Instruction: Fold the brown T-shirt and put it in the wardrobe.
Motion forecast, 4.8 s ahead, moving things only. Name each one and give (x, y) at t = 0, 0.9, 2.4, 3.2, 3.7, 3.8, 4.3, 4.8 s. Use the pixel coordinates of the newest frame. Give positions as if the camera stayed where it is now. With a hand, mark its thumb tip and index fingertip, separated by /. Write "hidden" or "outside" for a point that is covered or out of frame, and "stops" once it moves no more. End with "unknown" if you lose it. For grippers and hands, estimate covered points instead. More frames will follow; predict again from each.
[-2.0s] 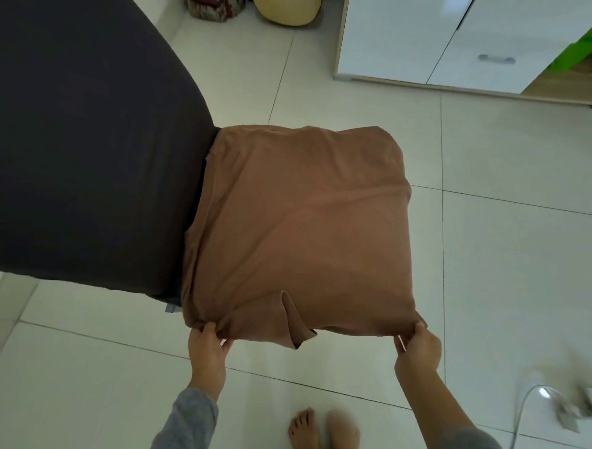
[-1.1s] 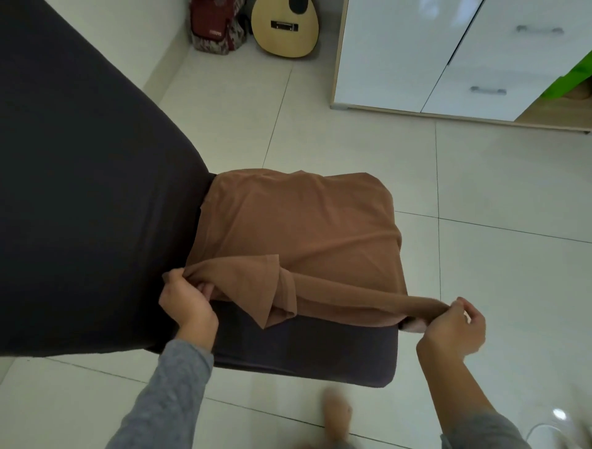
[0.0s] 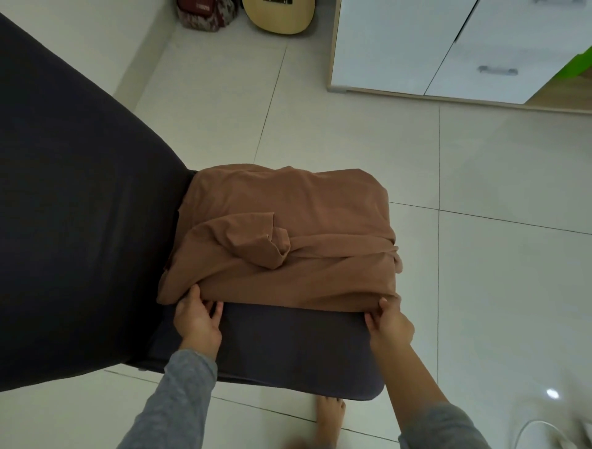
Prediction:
brown T-shirt: (285, 241) (295, 151) (285, 244) (284, 241) (286, 240) (287, 234) (290, 241) (289, 234)
left hand: (198, 283)/(199, 282) (135, 159)/(138, 147) (235, 214)/(229, 197) (203, 292)/(219, 281) (271, 207)/(264, 191) (280, 191)/(275, 175) (293, 174)/(307, 176) (280, 167)/(279, 168)
right hand: (380, 300)/(379, 303) (492, 181)/(515, 178) (331, 221)/(331, 210) (273, 283)/(259, 288) (305, 200)/(313, 186) (307, 187)/(313, 178) (322, 172)/(323, 184) (326, 167)/(327, 170)

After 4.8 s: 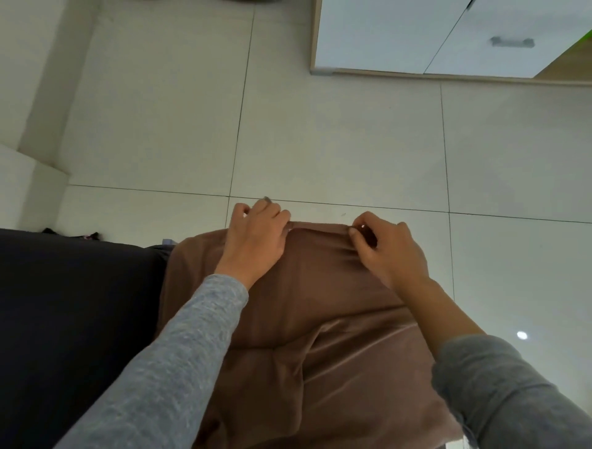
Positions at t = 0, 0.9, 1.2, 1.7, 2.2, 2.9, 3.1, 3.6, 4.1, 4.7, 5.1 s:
brown T-shirt: (310, 333) (312, 369) (318, 373) (311, 381) (312, 378) (326, 373) (323, 371) (310, 384) (299, 374) (319, 372) (335, 351)
left hand: (283, 226)/(281, 227) (213, 348)/(213, 336) (240, 436)/(244, 410) outside/(224, 428) outside/(233, 446) (197, 370)/(194, 350) (229, 364)/(224, 331) (228, 352)/(228, 325) (390, 364)/(378, 326) (417, 353)/(410, 319) (457, 320)/(443, 295)
right hand: (350, 229)/(351, 232) (486, 352)/(483, 332) (463, 368)/(467, 362) (358, 422)/(355, 392) outside (280, 361)/(277, 338) (282, 369)/(282, 332) (403, 360)/(418, 326) (447, 339)/(452, 335) (482, 373)/(486, 354) (426, 385)/(424, 372)

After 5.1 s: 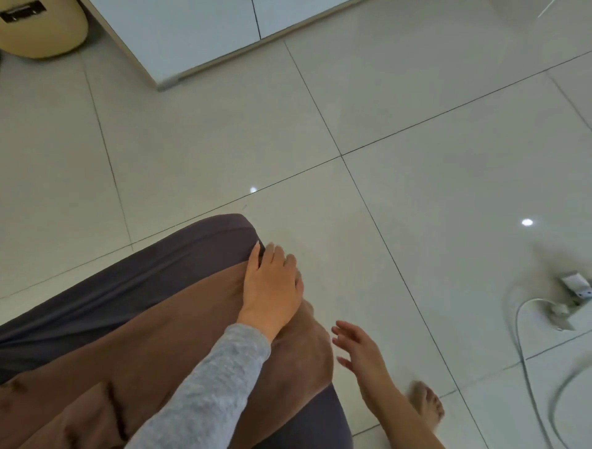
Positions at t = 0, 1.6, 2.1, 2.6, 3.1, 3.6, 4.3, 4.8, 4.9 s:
brown T-shirt: (176, 361) hidden (97, 440) outside (115, 433) (119, 428) (106, 436) outside outside

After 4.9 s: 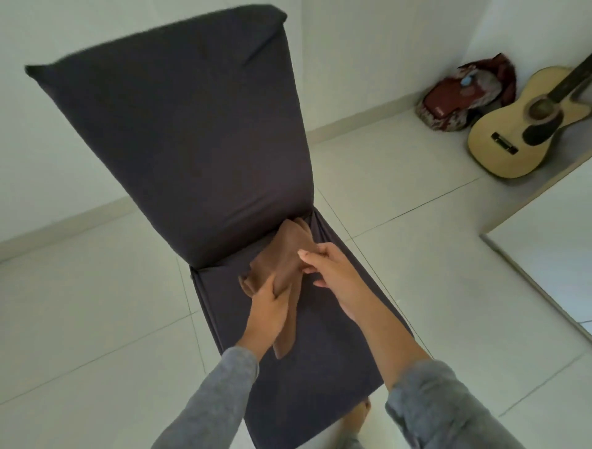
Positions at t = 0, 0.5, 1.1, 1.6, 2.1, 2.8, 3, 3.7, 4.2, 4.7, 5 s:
brown T-shirt: (282, 268) (334, 252) hidden hidden hidden hidden hidden hidden outside outside outside
left hand: (286, 283)/(287, 270) (308, 194)/(335, 215) unknown
right hand: (300, 252)/(301, 252) (400, 287)/(334, 326) unknown

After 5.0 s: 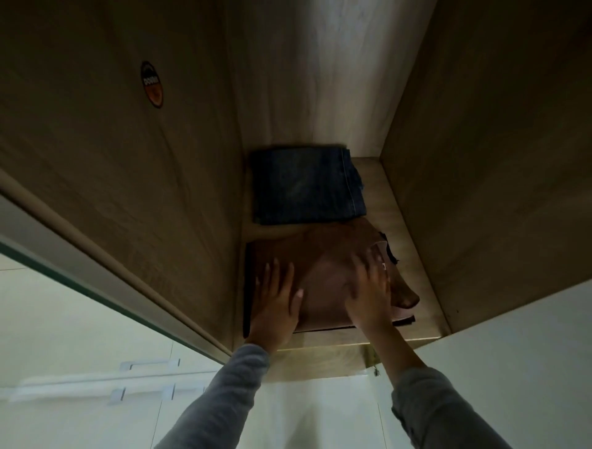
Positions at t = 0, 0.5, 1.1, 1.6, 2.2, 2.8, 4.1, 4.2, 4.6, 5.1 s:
brown T-shirt: (322, 278) (327, 283) (354, 330) (354, 330) (354, 330) (354, 330) hidden hidden hidden hidden
white wardrobe door: (527, 375) (527, 375) (527, 375) (527, 375) (527, 375) hidden outside outside outside outside
left hand: (299, 288)/(286, 262) (291, 280)/(274, 257) (279, 414)/(269, 284) unknown
right hand: (345, 284)/(356, 253) (365, 299)/(371, 260) outside/(575, 369) unknown

